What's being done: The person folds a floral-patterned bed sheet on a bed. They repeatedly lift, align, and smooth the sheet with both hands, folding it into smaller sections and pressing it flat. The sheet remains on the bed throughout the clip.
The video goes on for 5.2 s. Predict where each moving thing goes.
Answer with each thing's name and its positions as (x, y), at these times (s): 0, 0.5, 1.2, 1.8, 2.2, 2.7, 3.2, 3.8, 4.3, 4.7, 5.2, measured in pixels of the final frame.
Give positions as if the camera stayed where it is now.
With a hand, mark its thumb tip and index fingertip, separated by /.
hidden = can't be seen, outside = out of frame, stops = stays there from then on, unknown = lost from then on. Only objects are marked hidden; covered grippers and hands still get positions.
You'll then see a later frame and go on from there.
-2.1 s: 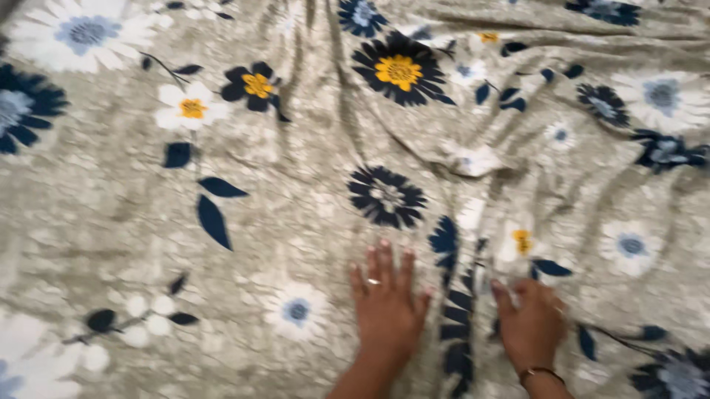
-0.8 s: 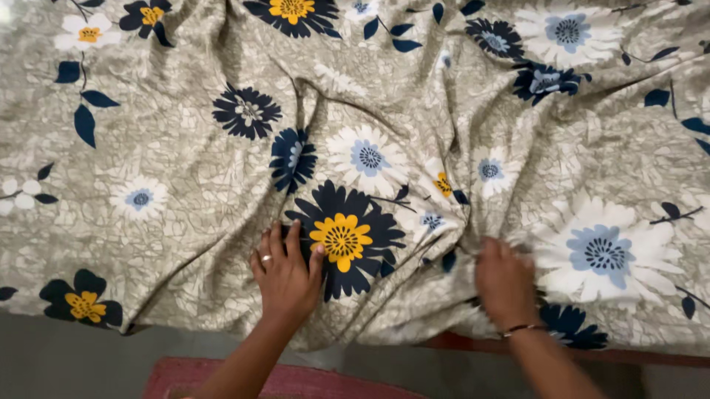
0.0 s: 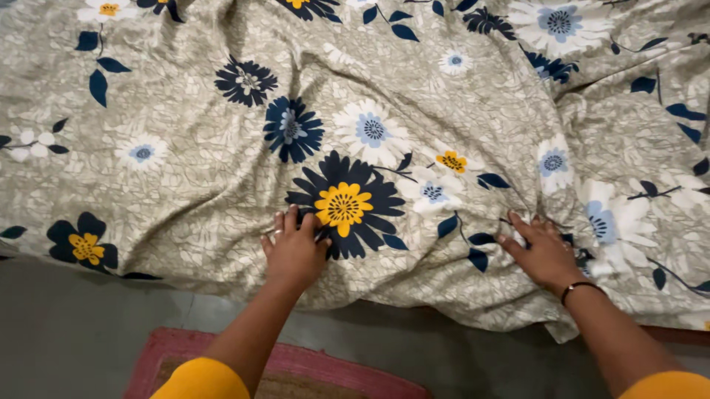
floral bed sheet: (355, 150) (416, 157) (466, 143) (450, 99) (435, 63) (415, 57) (418, 15) (413, 24) (415, 35) (453, 55) (534, 61)
left hand: (328, 245)/(315, 225) (411, 230)/(384, 207) (479, 232)/(446, 206) (457, 188)/(432, 170) (443, 95)/(409, 77) (427, 73)/(416, 80) (465, 29)/(434, 30) (492, 26)/(475, 19) (466, 101)/(435, 89) (482, 104)/(455, 89) (663, 153)/(630, 130)
right hand: (499, 242)/(511, 213) (495, 240)/(506, 211) (592, 192)/(610, 175) (635, 174)/(652, 157) (495, 115)/(520, 88) (499, 90)/(527, 70) (500, 101)/(517, 78) (497, 114)/(515, 88) (500, 108)/(513, 85) (570, 104)/(574, 88) (680, 149)/(693, 120)

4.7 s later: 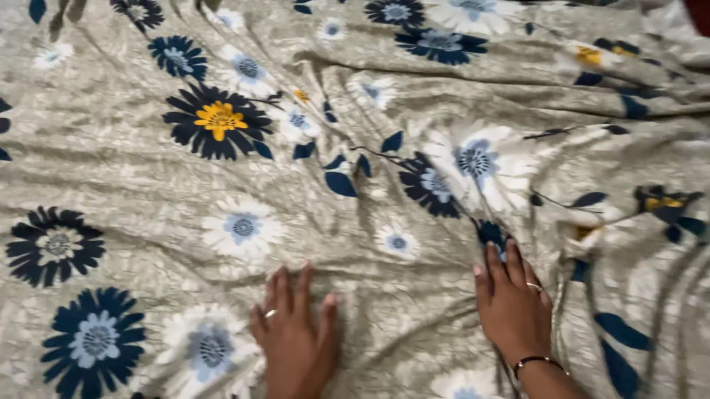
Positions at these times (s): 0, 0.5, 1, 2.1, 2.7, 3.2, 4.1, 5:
floral bed sheet: (333, 194) (417, 230) (480, 245) (607, 280) (596, 316) (575, 362) outside outside
left hand: (333, 300)/(307, 267) (587, 393)/(545, 342) outside/(653, 341) outside outside outside outside outside
right hand: (476, 277)/(486, 247) (615, 379)/(636, 332) outside outside outside outside outside outside

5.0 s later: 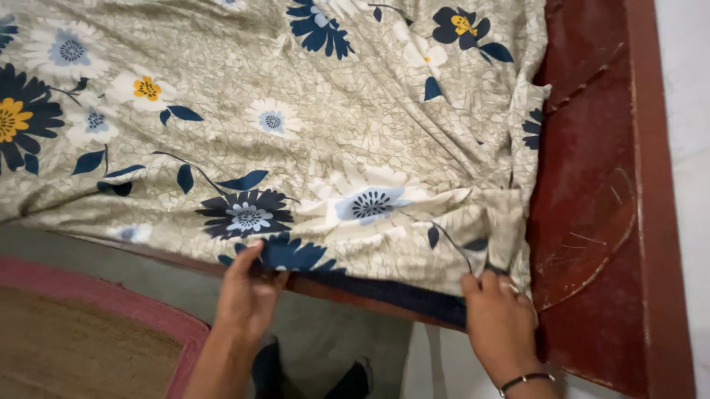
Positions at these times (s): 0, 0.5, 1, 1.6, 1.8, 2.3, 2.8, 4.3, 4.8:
floral bed sheet: (277, 133) (260, 128) (257, 137) (264, 132) (268, 131) (268, 119) (275, 112) (316, 121) (328, 110)
left hand: (256, 246)/(260, 241) (213, 307)/(222, 301) (221, 298)/(235, 292) (201, 310)/(210, 305) (182, 287)/(190, 283) (158, 268)/(111, 268) (211, 240)/(180, 233) (368, 135)/(359, 99) (394, 187)/(396, 148)
right hand: (478, 301)/(471, 291) (448, 301)/(471, 272) (478, 337)/(469, 312) (467, 336)/(473, 328) (466, 329)/(476, 325) (444, 237)/(463, 233) (403, 133)/(418, 133) (458, 179)/(511, 161) (483, 239)/(513, 224)

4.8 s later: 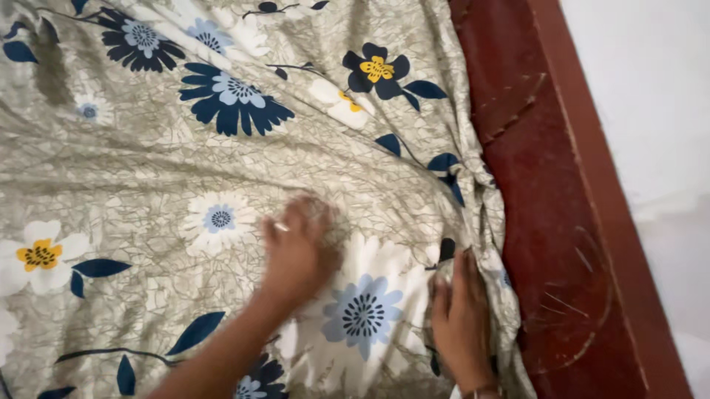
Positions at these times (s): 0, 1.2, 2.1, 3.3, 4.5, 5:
floral bed sheet: (244, 194) (221, 237) (177, 233) (115, 242) (85, 272) (5, 273)
left hand: (339, 252)/(329, 209) (300, 316)/(272, 299) (28, 300)/(20, 298) outside outside/(55, 355) outside
right hand: (441, 277)/(464, 250) (437, 268)/(445, 263) (285, 290)/(285, 281) (156, 275)/(162, 267) outside/(178, 350) outside

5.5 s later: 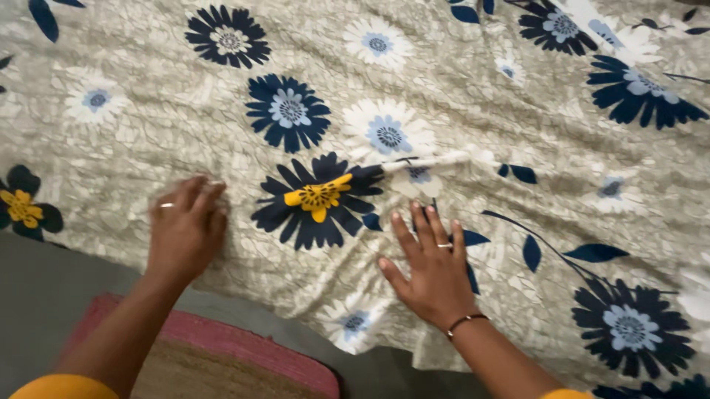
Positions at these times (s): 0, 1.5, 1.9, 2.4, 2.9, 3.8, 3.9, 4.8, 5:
floral bed sheet: (366, 161) (306, 131) (270, 106) (192, 85) (171, 78) (51, 53) (40, 49) (10, 35) outside
left hand: (223, 212)/(219, 187) (216, 198)/(210, 160) (157, 184)/(152, 138) (37, 140)/(40, 99) (16, 130)/(4, 131) outside outside outside outside
right hand: (383, 262)/(397, 215) (379, 268)/(398, 217) (383, 237)/(409, 210) (161, 134)/(171, 101) (145, 120)/(162, 119) outside outside/(0, 85) (35, 84)/(53, 91) (32, 74)/(57, 89)

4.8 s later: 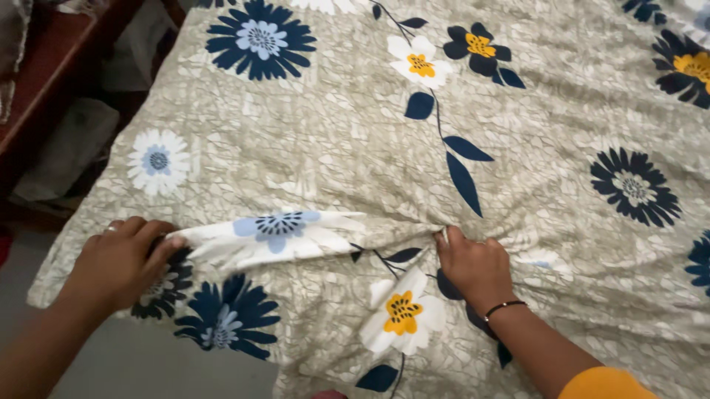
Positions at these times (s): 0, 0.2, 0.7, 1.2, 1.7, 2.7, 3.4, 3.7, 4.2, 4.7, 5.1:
floral bed sheet: (416, 188) (413, 174) (380, 169) (335, 162) (297, 156) (269, 160) (272, 161) (289, 165) (260, 167) (294, 174) (318, 152)
left hand: (176, 244)/(168, 232) (156, 218)/(140, 189) (133, 192)/(112, 193) (121, 211)/(97, 226) (70, 200)/(63, 192) (137, 137)/(133, 126) (72, 257)/(96, 261) (90, 253)/(113, 263) (91, 198)/(66, 159) (133, 166)/(143, 127) (141, 116)/(156, 104)
right hand: (437, 238)/(453, 244) (437, 229)/(450, 239) (239, 216)/(265, 163) (236, 194)/(241, 185) (241, 179)/(251, 172) (172, 204)/(203, 165) (52, 266)/(50, 238) (99, 242)/(103, 214) (217, 220)/(257, 181) (299, 230)/(316, 187) (341, 170)/(344, 163)

